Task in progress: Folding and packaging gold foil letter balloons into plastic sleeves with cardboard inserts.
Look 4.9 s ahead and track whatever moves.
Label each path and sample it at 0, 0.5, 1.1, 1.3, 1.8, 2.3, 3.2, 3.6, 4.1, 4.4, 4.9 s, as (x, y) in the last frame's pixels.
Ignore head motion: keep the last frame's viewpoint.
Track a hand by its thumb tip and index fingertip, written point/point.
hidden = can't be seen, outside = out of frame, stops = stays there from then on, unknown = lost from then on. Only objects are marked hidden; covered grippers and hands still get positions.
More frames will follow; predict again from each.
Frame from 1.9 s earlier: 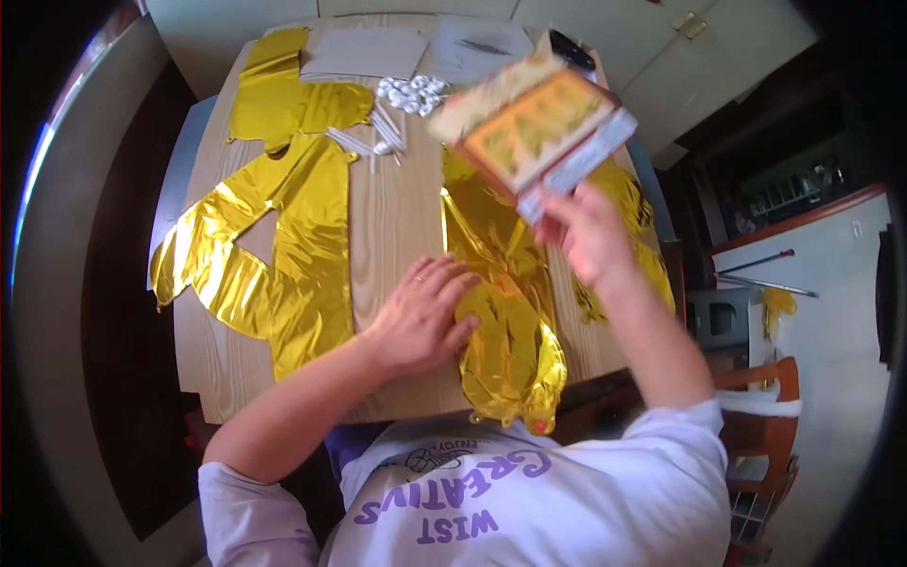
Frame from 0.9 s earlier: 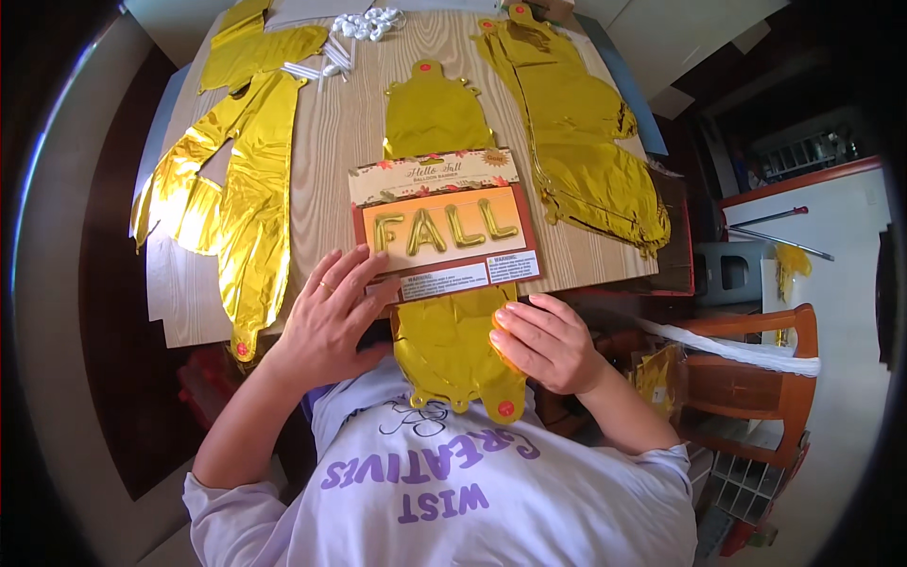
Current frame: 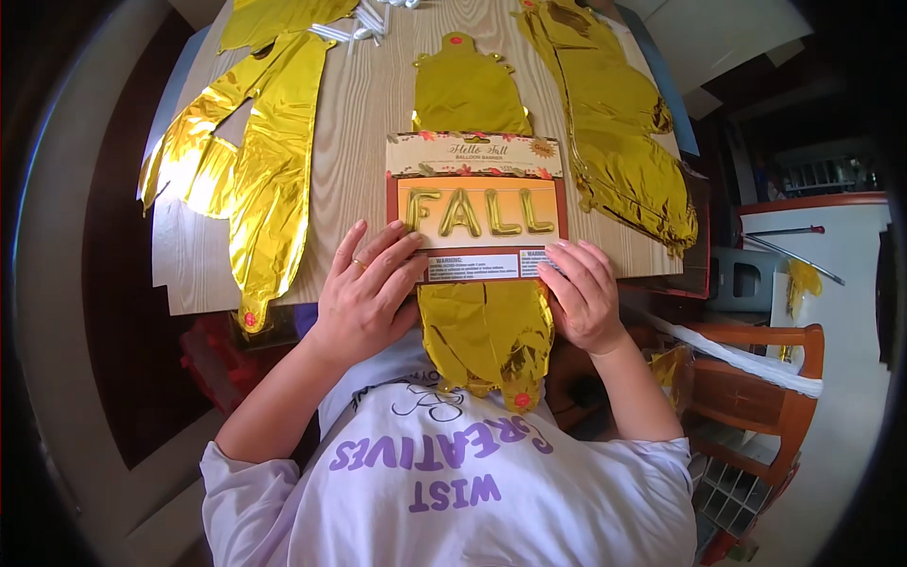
printed FALL cardboard insert: (476, 207) (475, 207) (473, 205) (465, 218) (546, 177) (492, 203) (468, 205) (460, 209) (447, 210) stops
gold foil letter A balloon: (478, 224) (474, 191) (469, 188) (458, 197) (494, 154) (478, 172) (460, 176) (452, 169) stops
left hand: (410, 298)/(422, 259) (418, 277)/(418, 242) (407, 309)/(439, 255) (406, 310)/(435, 276) (410, 305)/(409, 274) (455, 325)/(461, 269) (402, 291)/(433, 243) (468, 312)/(482, 234) (463, 302)/(485, 242) (457, 295)/(476, 237) (455, 292)/(449, 214)
right hand: (551, 283)/(544, 264) (537, 265)/(552, 222) (537, 264)/(530, 234) (521, 287)/(528, 245) (558, 263)/(558, 249) (542, 243)/(521, 221) (546, 261)/(538, 272) (534, 266)/(536, 286) (544, 285)/(528, 237) (541, 280)/(526, 247) (546, 272)/(525, 246)

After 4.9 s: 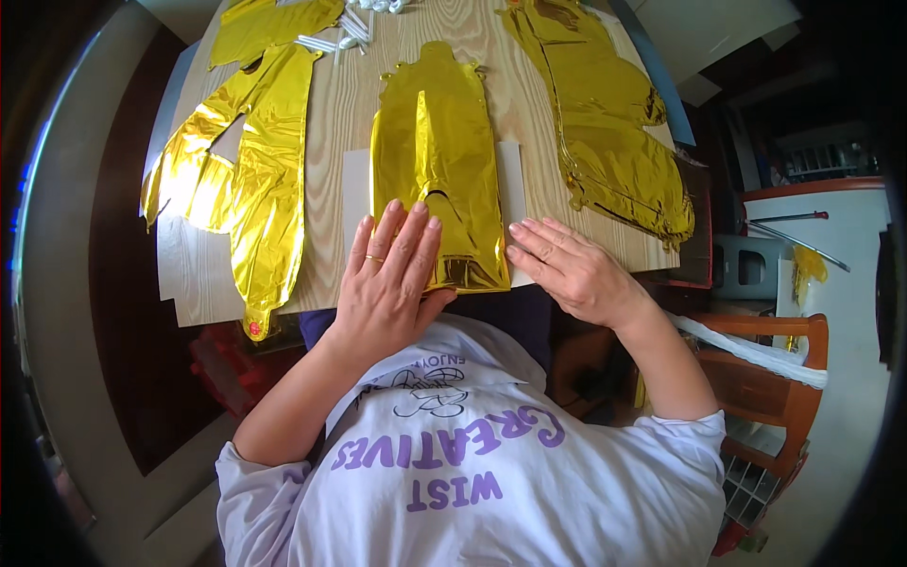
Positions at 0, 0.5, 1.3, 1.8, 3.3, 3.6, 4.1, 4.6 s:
printed FALL cardboard insert: (435, 215) (431, 213) (428, 213) (427, 215) (436, 230) (433, 236) (439, 241) (462, 308)
gold foil letter A balloon: (437, 179) (429, 175) (424, 174) (425, 176) (433, 172) (431, 175) (426, 184) (461, 246)
left hand: (448, 296)/(438, 221) (450, 293)/(433, 224) (487, 318)/(502, 241) (429, 149)/(432, 87) (470, 281)/(450, 202) (407, 262)/(410, 202) (396, 274)/(393, 208) (397, 331)/(386, 266)
right hand: (537, 273)/(516, 248) (478, 316)/(474, 264) (479, 308)/(456, 269) (492, 305)/(449, 270) (517, 149)/(524, 135) (456, 249)/(469, 178) (475, 256)/(482, 202) (528, 310)/(514, 295)

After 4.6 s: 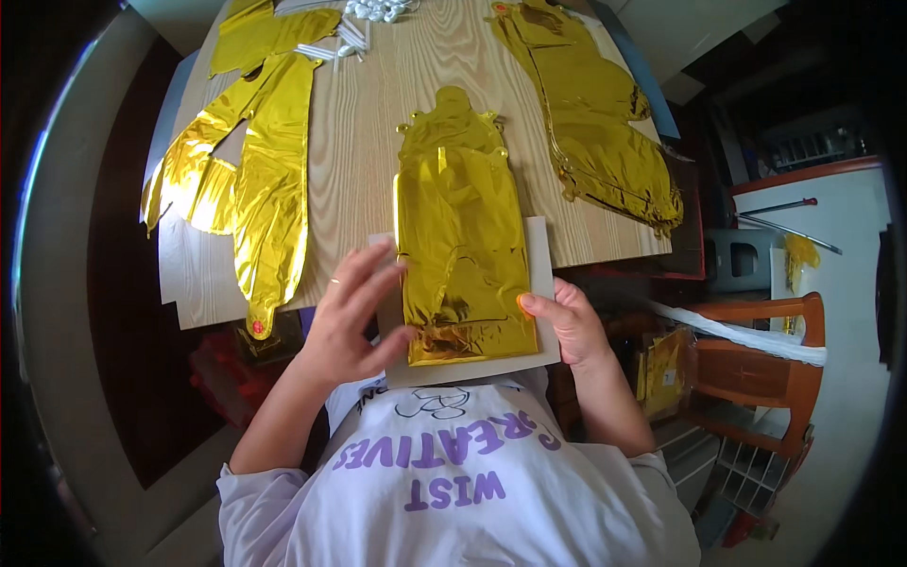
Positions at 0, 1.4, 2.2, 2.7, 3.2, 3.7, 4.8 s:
printed FALL cardboard insert: (465, 301) (458, 388) (477, 256) (469, 263) (463, 252) (459, 251) (458, 245)
gold foil letter A balloon: (462, 241) (455, 387) (477, 247) (473, 249) (460, 243) (455, 242) (456, 233)
left hand: (403, 323)/(391, 259) (399, 361)/(384, 322) (469, 247)/(469, 177) (464, 258)/(466, 183) (457, 181)/(442, 190) (450, 171)/(420, 188) (478, 270)/(460, 180)
right hand: (530, 298)/(515, 286) (534, 349)/(535, 335) (523, 198)/(534, 194) (538, 295)/(536, 297) (534, 281)/(531, 277) (533, 272)/(533, 265) (447, 238)/(466, 165)

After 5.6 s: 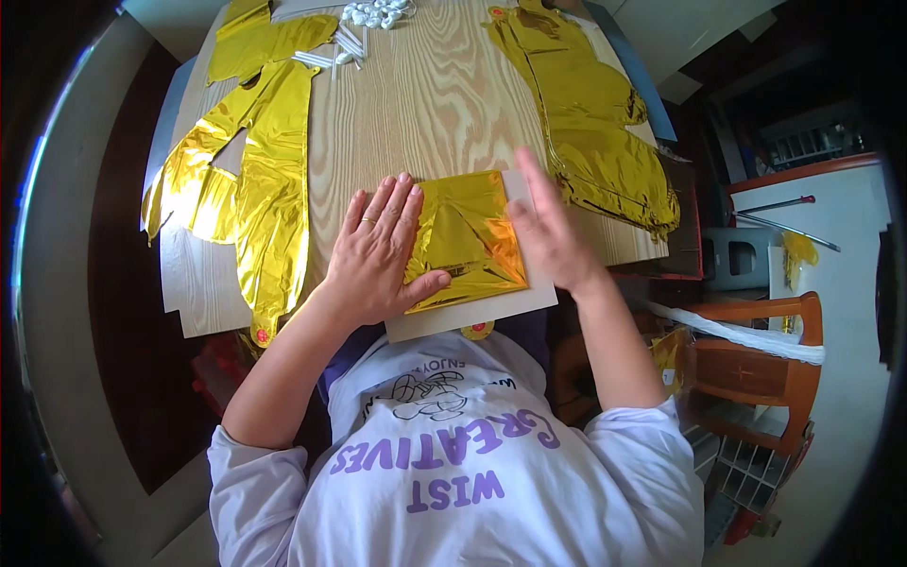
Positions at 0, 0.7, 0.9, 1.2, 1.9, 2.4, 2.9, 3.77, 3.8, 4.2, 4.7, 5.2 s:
printed FALL cardboard insert: (461, 255) (452, 253) (452, 254) (483, 269) (474, 135) (425, 189) (436, 184) (445, 201) (449, 203) (462, 205) (466, 202) (470, 208)
gold foil letter A balloon: (461, 240) (456, 240) (456, 241) (458, 239) (455, 242) (449, 230) (445, 200) (440, 201) (444, 203) (454, 199) (457, 201) (463, 204)
left hand: (443, 274)/(415, 189) (443, 270)/(416, 191) (475, 243)/(434, 184) (480, 236)/(443, 185) (468, 250)/(439, 187) (413, 199)/(394, 150) (362, 204)/(379, 142) (387, 176)/(412, 133) (387, 176)/(412, 132) (384, 197)/(395, 135) (380, 198)/(395, 141) (387, 172)/(400, 140)
right hand: (502, 212)/(517, 158) (535, 284)/(532, 300) (533, 284)/(530, 298) (567, 294)/(557, 298) (549, 180)/(560, 183) (501, 185)/(496, 163) (478, 156)/(451, 132) (495, 215)/(472, 191) (500, 221)/(476, 191) (477, 199)/(471, 136) (471, 207)/(462, 135) unknown

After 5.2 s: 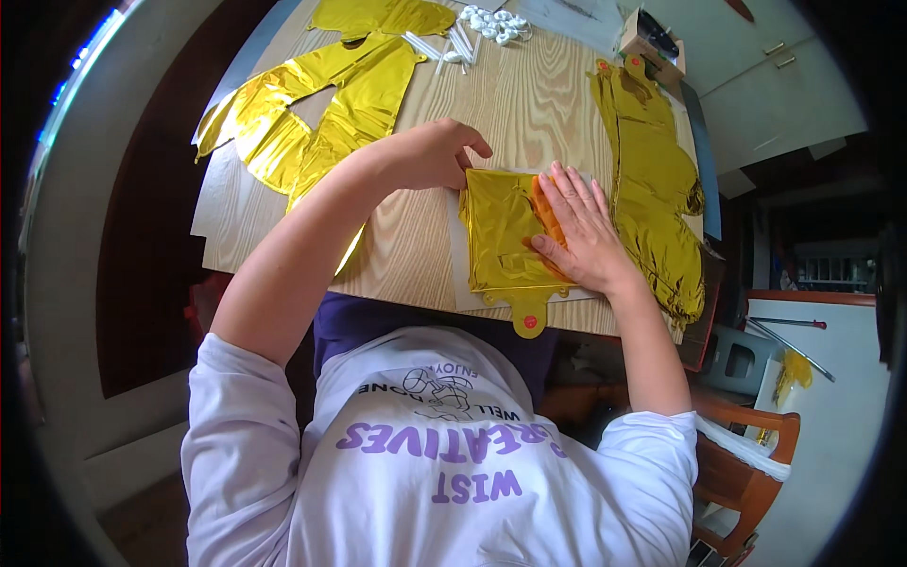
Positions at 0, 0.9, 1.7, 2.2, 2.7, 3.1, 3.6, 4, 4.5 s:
gold foil letter A balloon: (521, 239) (527, 247) (531, 249) (525, 247) (531, 253) stops
left hand: (461, 182)/(481, 156) (467, 192)/(472, 184) (464, 203)/(487, 183) (464, 190)/(479, 182) (464, 207)/(467, 201) (470, 206)/(468, 212) (466, 205)/(462, 214) (466, 200)/(462, 209) (470, 200)/(466, 207)

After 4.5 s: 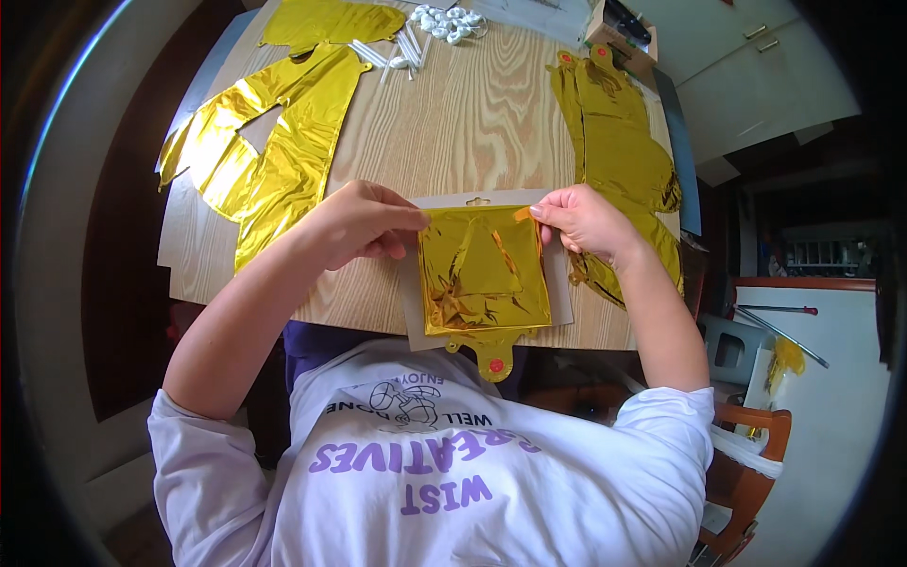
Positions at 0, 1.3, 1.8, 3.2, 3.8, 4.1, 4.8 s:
left hand: (417, 217)/(417, 222) (476, 290)/(443, 210) unknown
right hand: (530, 207)/(533, 228) (537, 205)/(551, 216) (538, 221)/(545, 201) (548, 213)/(548, 211) (499, 274)/(514, 205) (491, 287)/(502, 216) (556, 311)/(563, 321)

